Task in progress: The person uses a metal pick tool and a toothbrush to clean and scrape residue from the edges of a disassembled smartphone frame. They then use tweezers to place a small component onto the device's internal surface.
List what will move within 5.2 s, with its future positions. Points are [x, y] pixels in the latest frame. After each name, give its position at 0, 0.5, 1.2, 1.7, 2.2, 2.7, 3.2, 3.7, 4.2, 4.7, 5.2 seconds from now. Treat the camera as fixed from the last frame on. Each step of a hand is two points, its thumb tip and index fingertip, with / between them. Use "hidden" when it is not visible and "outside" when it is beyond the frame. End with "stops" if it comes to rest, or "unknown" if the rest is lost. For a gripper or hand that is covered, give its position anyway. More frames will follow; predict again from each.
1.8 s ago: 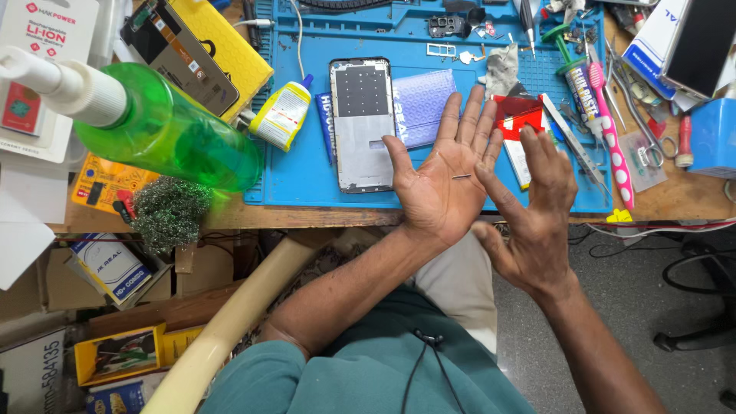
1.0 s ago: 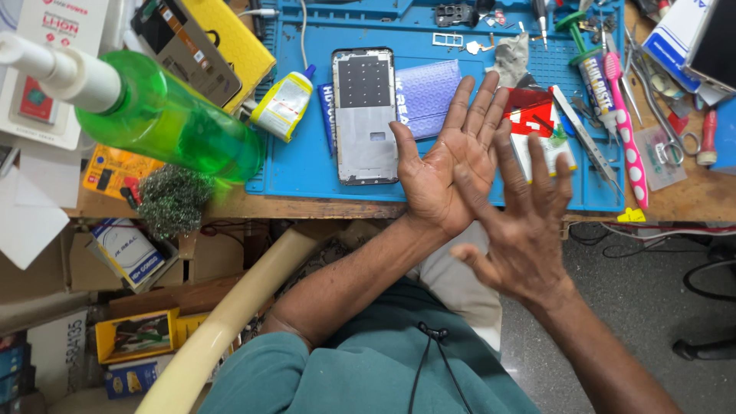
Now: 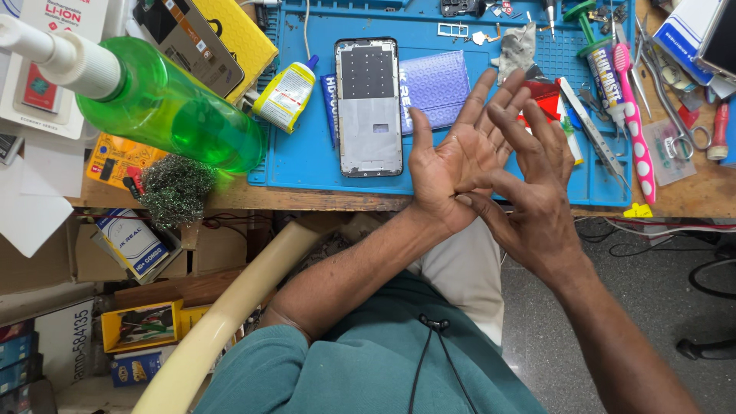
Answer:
tiny thin dark strip: [462, 193] [547, 157] hidden hidden [607, 140] [590, 141] [575, 142] [567, 144] [556, 147] [473, 163] [458, 170]
left hand: [403, 106]/[493, 70] [543, 161]/[537, 156] [561, 171]/[554, 164] [523, 376]/[556, 390] [551, 140]/[566, 115] [569, 149]/[590, 126] [559, 149]/[574, 129] [553, 151]/[567, 128] [547, 156]/[557, 128] [438, 184]/[453, 162] [433, 216]/[448, 173]
right hand: [463, 201]/[470, 187] [549, 162]/[568, 158] [586, 177]/[612, 170] [596, 197]/[622, 191] [617, 136]/[639, 132] [593, 141]/[612, 136] [567, 147]/[592, 138] [564, 147]/[585, 140] [561, 146]/[584, 140] [484, 169]/[491, 157] [468, 177]/[471, 164]

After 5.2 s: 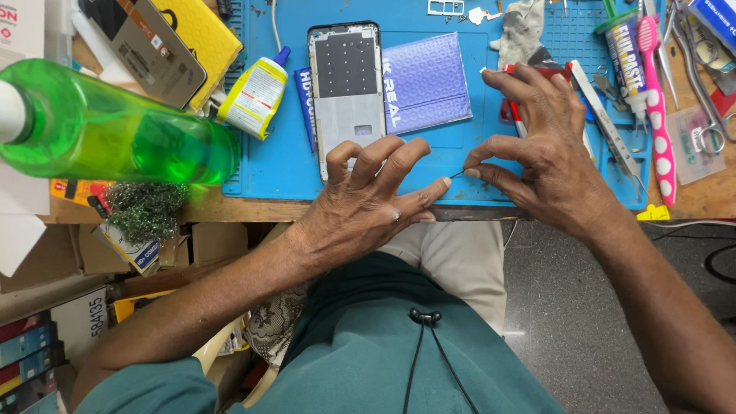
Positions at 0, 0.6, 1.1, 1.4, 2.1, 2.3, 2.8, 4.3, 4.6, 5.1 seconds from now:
flat metal scalpel tool: [700, 85] [700, 85] [700, 85] [700, 85] [700, 85] [700, 85] [700, 85] [700, 85] [700, 85] [702, 139]
right hand: [470, 181]/[474, 166] [467, 180]/[474, 169] [470, 179]/[476, 171] [473, 179]/[482, 173] [467, 176]/[471, 170] [470, 174]/[470, 169] [469, 178]/[473, 171] [684, 130]/[690, 107] [686, 136]/[689, 113] [655, 148]/[692, 98]

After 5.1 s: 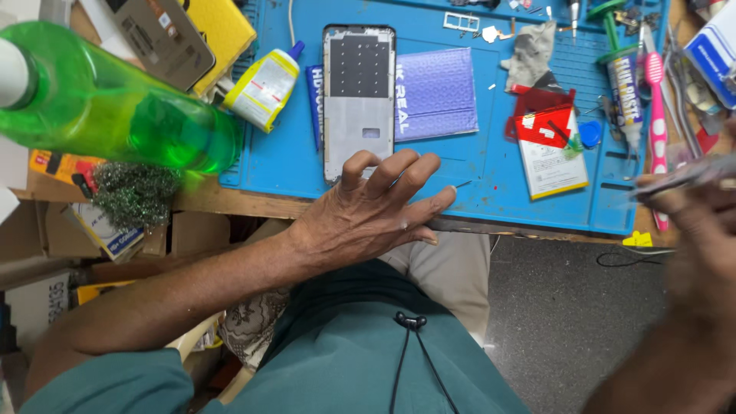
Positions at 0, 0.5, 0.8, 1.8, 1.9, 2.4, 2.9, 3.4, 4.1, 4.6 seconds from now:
flat metal scalpel tool: [688, 176] [571, 183] [569, 182] [568, 181] [570, 180] [568, 178] [569, 175] [570, 176] [552, 207] [565, 199]
right hand: [660, 183]/[697, 141] [494, 183]/[511, 167] [492, 183]/[508, 166] [493, 182]/[508, 165] [492, 182]/[508, 165] [491, 181]/[508, 167] [491, 179]/[506, 166] [493, 178]/[509, 163] [484, 189]/[503, 176] [490, 189]/[508, 176]

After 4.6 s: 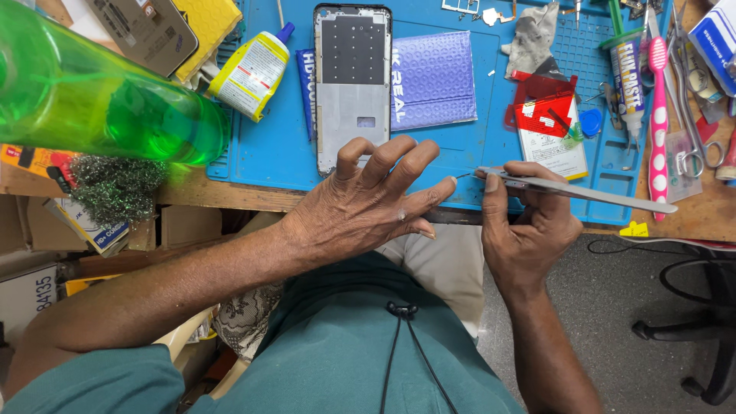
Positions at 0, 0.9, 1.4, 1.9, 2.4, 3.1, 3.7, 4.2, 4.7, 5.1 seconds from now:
flat metal scalpel tool: [570, 191] [590, 191] [608, 261] [568, 213] [563, 218] [569, 212] [567, 214] [558, 221] stops
left hand: [428, 244]/[444, 181] [433, 240]/[444, 184] [450, 251]/[441, 242] [441, 232]/[457, 185] [441, 236]/[458, 190] [439, 234]/[457, 188] stops
right hand: [493, 179]/[512, 166] [508, 179]/[530, 168] [523, 240]/[553, 232] [496, 189]/[518, 177] [494, 192]/[514, 182] [497, 189]/[517, 178] [497, 188]/[518, 179] [489, 196]/[505, 184] stops

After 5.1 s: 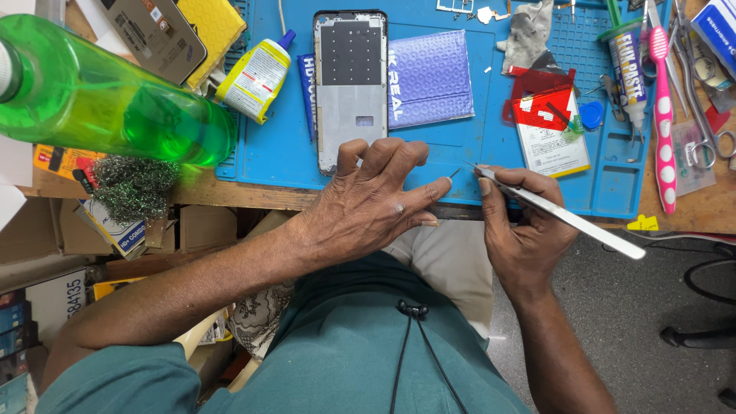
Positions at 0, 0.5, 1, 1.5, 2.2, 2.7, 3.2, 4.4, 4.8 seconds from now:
flat metal scalpel tool: [555, 210] [552, 215] [547, 220] [558, 212] [555, 210] [560, 213] [563, 212] [543, 221] [549, 215]

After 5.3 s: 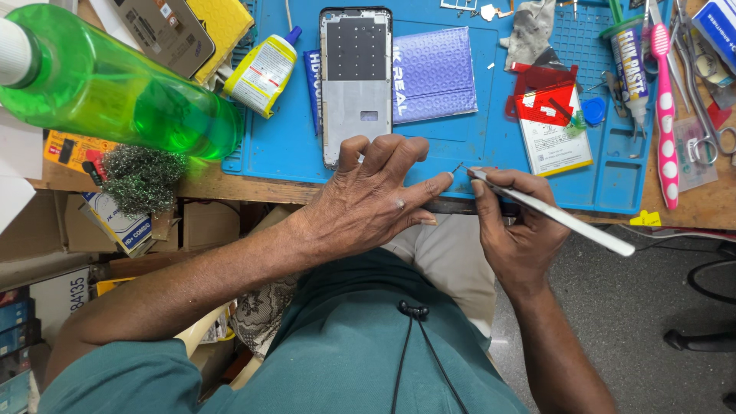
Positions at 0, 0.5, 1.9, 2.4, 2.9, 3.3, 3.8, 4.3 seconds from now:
flat metal scalpel tool: [549, 212] outside [732, 155] stops
pink toothbrush with white dots: [666, 117] [666, 117] [523, 213] [536, 201] [516, 191] [514, 195] [522, 219] [535, 213]
right hand: [484, 186]/[499, 173] [724, 132]/outside [512, 209]/[477, 167] [517, 217]/[477, 171] [493, 190]/[482, 156] [488, 196]/[478, 157] [508, 213]/[484, 173] [519, 208]/[495, 165]

